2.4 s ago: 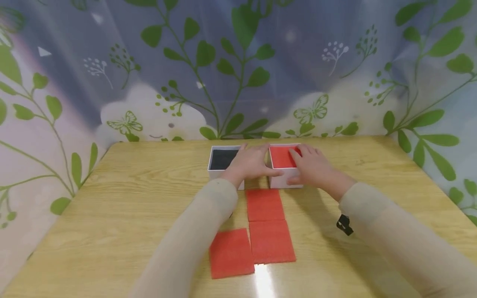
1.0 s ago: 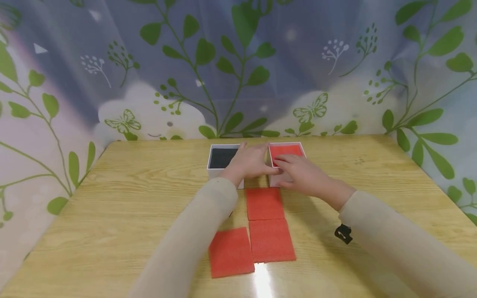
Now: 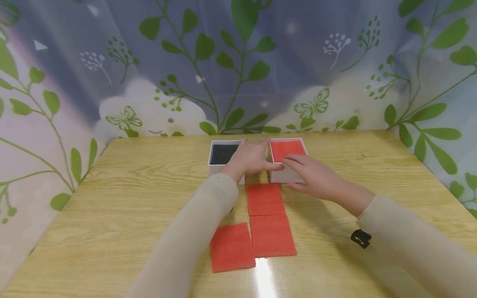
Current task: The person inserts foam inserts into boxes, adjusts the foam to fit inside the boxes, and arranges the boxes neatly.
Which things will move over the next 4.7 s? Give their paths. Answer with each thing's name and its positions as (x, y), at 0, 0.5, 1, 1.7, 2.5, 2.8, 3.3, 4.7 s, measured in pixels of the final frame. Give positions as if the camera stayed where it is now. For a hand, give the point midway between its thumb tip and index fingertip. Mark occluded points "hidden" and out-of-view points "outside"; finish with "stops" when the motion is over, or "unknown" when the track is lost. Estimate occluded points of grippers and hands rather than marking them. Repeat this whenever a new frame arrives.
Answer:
red foam square: (233, 248) (233, 248) (233, 248) (233, 248) (233, 248) (233, 248) (233, 248) (231, 258)
right hand: (282, 172) (284, 178) (284, 181) (278, 202) (264, 227) (255, 236) (237, 244) (221, 253)

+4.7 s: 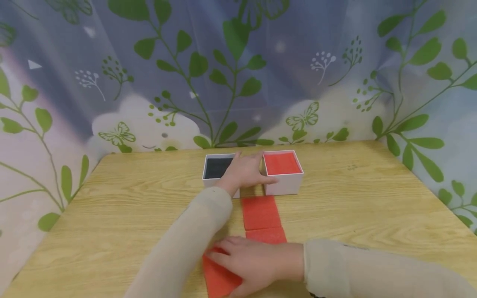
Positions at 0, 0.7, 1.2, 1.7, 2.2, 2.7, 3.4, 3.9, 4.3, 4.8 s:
red foam square: (227, 273) (249, 260) (267, 243) (277, 232) (282, 221) (287, 209) (292, 191) (289, 180) (287, 176) (283, 170)
right hand: (216, 268) (240, 255) (259, 239) (268, 229) (274, 219) (279, 207) (284, 192) (282, 181) stops

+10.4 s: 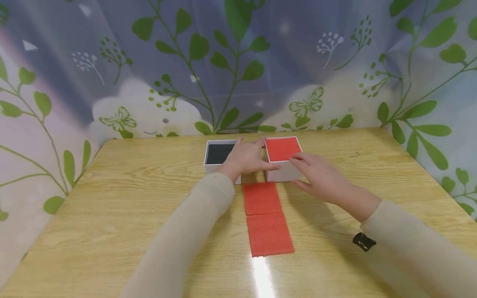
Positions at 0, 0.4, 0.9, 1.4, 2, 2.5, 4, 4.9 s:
right hand: (289, 170) (291, 167) (290, 168) (287, 168) (268, 150) (267, 150) (286, 149) (295, 150)

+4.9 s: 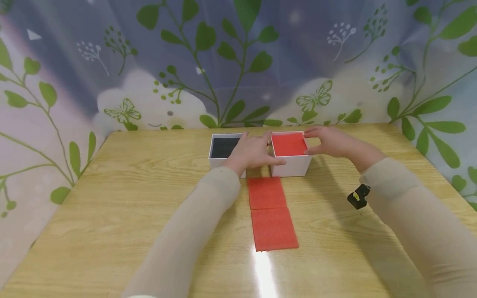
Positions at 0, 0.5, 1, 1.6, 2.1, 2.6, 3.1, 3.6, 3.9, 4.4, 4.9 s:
right hand: (301, 146) (300, 144) (296, 142) (295, 149) (294, 157) (292, 164) (289, 170) (283, 177) (280, 183) (269, 214) (262, 230)

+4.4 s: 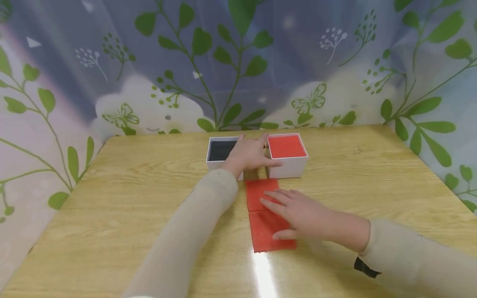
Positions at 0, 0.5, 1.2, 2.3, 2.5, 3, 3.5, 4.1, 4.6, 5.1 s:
red foam square: (271, 231) (271, 231) (270, 236) (271, 238) (271, 240) (271, 240) (273, 229) (282, 207) (287, 197) (292, 187)
right hand: (266, 215) (259, 231) (261, 235) (263, 234) (263, 236) (263, 237) (266, 226) (275, 205) (280, 197) (284, 190)

